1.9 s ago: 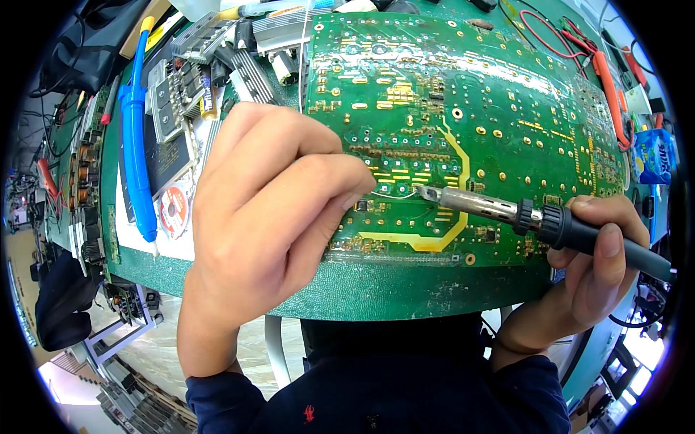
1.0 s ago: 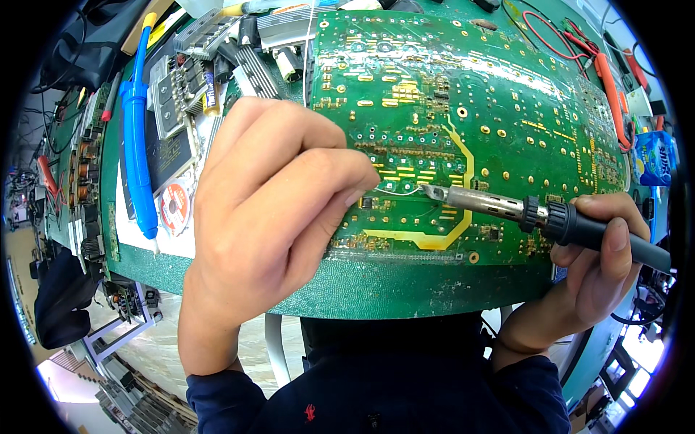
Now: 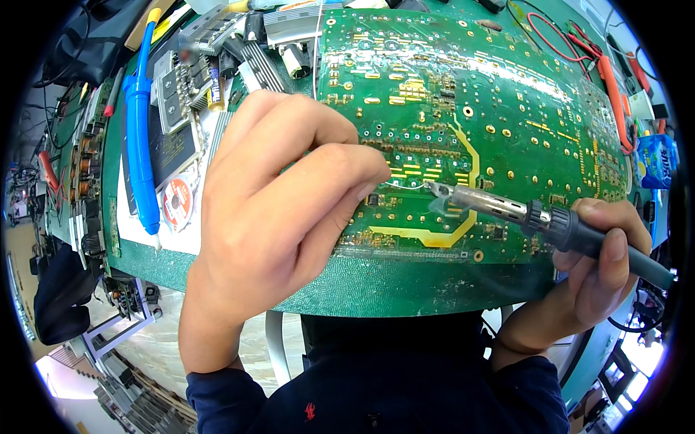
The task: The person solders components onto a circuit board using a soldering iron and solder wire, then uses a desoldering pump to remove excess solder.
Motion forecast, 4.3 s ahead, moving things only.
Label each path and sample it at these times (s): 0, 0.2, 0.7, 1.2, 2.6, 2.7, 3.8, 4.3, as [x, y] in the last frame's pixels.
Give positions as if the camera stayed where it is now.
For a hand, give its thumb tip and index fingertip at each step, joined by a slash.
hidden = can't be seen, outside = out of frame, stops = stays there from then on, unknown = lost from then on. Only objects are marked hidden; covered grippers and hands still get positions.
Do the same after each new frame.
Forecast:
soldering iron: [551, 224] [551, 224] [550, 222] [547, 228] [549, 221] [549, 221] [544, 227] [540, 210]
solder wire: [393, 184] [395, 184] [397, 184] [396, 183] [398, 182] [399, 182] [390, 178] [278, 161]
left hand: [346, 179]/[361, 165] [350, 177]/[365, 164] [355, 180]/[371, 166] [351, 178]/[371, 164] [353, 174]/[373, 165] [353, 174]/[373, 165] [344, 172]/[363, 160] [252, 146]/[266, 132]
right hand: [623, 236]/[583, 208] [623, 237]/[582, 210] [623, 233]/[583, 210] [620, 248]/[582, 215] [622, 237]/[584, 211] [621, 236]/[584, 210] [616, 244]/[582, 217] [596, 211]/[569, 203]

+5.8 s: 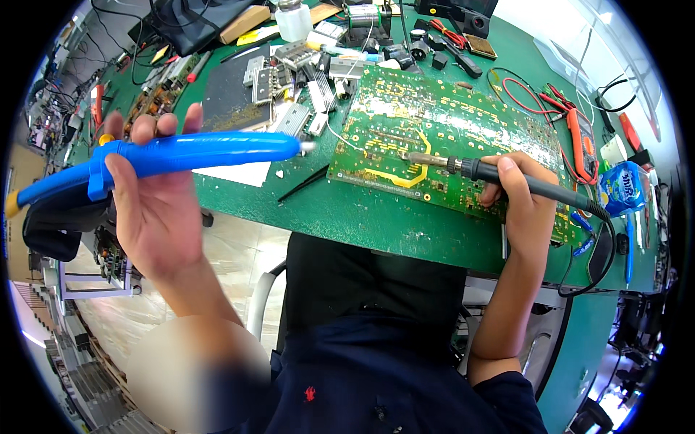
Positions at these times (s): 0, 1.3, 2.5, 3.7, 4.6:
soldering iron: [471, 168] [476, 172] [472, 171] [468, 172] [524, 152]
blue desoldering pump: [152, 158] [258, 141] [260, 113] [258, 176] [190, 153]
blue and white pump nozzle: [301, 146] [390, 151] [392, 152] [394, 154] [250, 71]
left hand: [103, 165]/[118, 114] [169, 184]/[235, 95] [154, 178]/[248, 45] [191, 224]/[237, 131] [173, 178]/[177, 152]
right hand: [503, 158]/[486, 165] [509, 163]/[492, 165] [506, 161]/[490, 167] [497, 166]/[483, 171] [577, 185]/[546, 148]

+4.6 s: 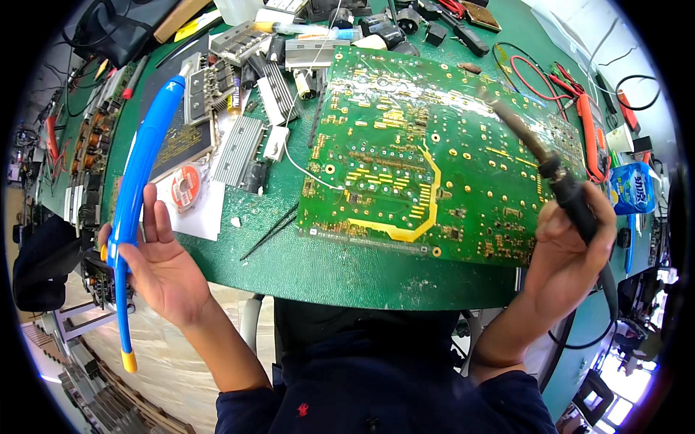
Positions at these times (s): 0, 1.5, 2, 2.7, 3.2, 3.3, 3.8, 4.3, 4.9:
soldering iron: [558, 179] [550, 374] [526, 387] [469, 374] [470, 342] [462, 342] [592, 325] [590, 314] [577, 273]
blue desoldering pump: [129, 206] [302, 361] [318, 368] [332, 331] [329, 314] [330, 312] [112, 279] [86, 251] [143, 139]
blue and white pump nozzle: [182, 77] [172, 325] [169, 318] [219, 270] [227, 251] [233, 252] [193, 296] [159, 339] [158, 219]
left hand: [116, 252]/[112, 216] [326, 323]/[303, 329] [332, 351]/[329, 358] [398, 346]/[394, 338] [403, 338]/[396, 338] [398, 337]/[393, 333] [122, 290]/[104, 281] [100, 247]/[83, 225] [244, 186]/[251, 152]
right hand: [616, 238]/[586, 178] outside/[514, 388] outside/[499, 412] outside/[446, 402] [406, 429]/[442, 378] [407, 427]/[438, 375] [557, 401]/[568, 343] [558, 382]/[564, 340] [582, 356]/[585, 255]

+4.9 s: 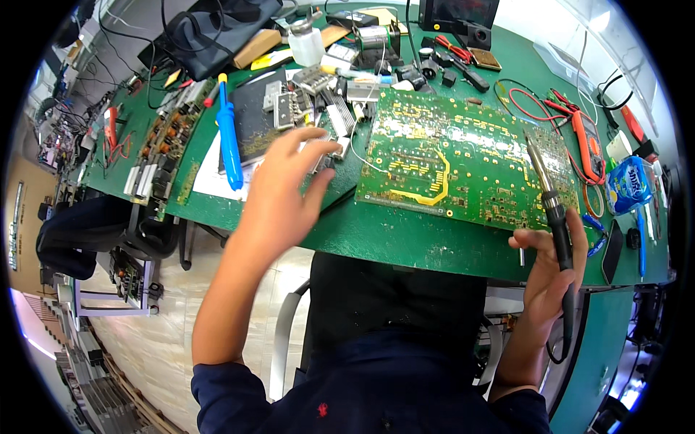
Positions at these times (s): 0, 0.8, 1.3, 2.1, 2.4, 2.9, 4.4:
soldering iron: [555, 215] [481, 170] [472, 190] stops
solder wire: [352, 148] [368, 155] [364, 165] [374, 168] [375, 168] [379, 169] [353, 154]
left hand: [318, 167]/[328, 143] [347, 153]/[355, 145] [345, 167]/[353, 155] [351, 174]/[361, 158] [353, 173]/[363, 159] [355, 173]/[366, 159] [332, 147]/[347, 145]
right hand: [580, 279]/[563, 207] [497, 175]/[499, 159] [492, 173]/[498, 189] [496, 166]/[498, 184] [495, 167]/[496, 183] [495, 167]/[496, 182] [496, 170]/[490, 179]

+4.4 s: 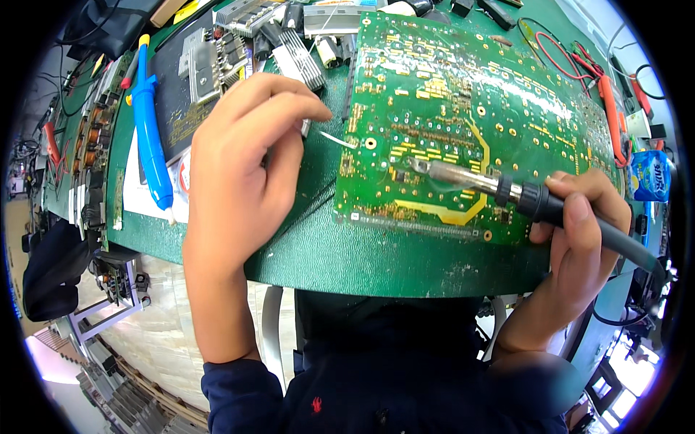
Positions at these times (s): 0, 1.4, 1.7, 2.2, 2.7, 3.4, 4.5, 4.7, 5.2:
soldering iron: [527, 199] [525, 191] [514, 190] [519, 189] [518, 184] [518, 188] [521, 192] stops
solder wire: [326, 135] [321, 115] stops
blue desoldering pump: [147, 128] [147, 128] [150, 121] [54, 264] [160, 232] [183, 231] [216, 297] [189, 319] [135, 388]
blue and white pump nozzle: [168, 209] hidden [178, 192] [222, 248] [367, 133] [374, 141] [373, 147] [342, 160] [230, 298]
left hand: [287, 121]/[314, 115] [222, 80]/[194, 64] [157, 98]/[134, 114] unknown
right hand: [578, 196]/[553, 189] [562, 181]/[541, 179] [550, 183]/[535, 188] [561, 188]/[536, 183] [566, 181]/[535, 177] [565, 180]/[535, 176] [562, 187]/[539, 195] [560, 188]/[541, 195] [567, 186]/[540, 185]

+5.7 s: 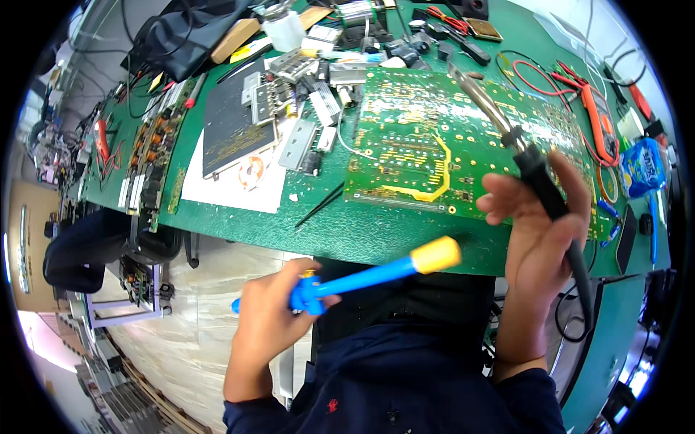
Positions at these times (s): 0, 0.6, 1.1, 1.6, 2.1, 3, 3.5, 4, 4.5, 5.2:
soldering iron: [529, 163] [420, 282] [415, 285] [461, 248] [448, 262] [498, 224] [460, 244] [620, 195] [586, 82] [496, 5]
blue desoldering pump: [320, 290] [320, 294] [340, 292] [327, 230] [315, 216] [361, 145] [251, 199] [188, 200] [184, 213] [182, 219]
blue and white pump nozzle: [236, 306] [222, 271] [231, 264] [188, 235] [188, 235] [226, 232] [258, 221] [177, 191] [174, 216] [193, 241]
left hand: [330, 299]/[314, 271] [389, 294]/[380, 288] [412, 314]/[407, 305] [385, 248]/[379, 247] [306, 213]/[319, 188] [225, 236]/[230, 218] [254, 236]/[260, 191] [171, 213]/[184, 181] [165, 231]/[177, 196] [180, 252]/[193, 226]
right hand: [587, 223]/[536, 152] [484, 390]/[422, 303] [428, 408]/[406, 316] [448, 345]/[455, 266] [417, 288]/[426, 293] [451, 259]/[468, 261] [425, 310]/[437, 282] [650, 270]/[627, 187] [619, 84]/[596, 79] [502, 1]/[497, 2]

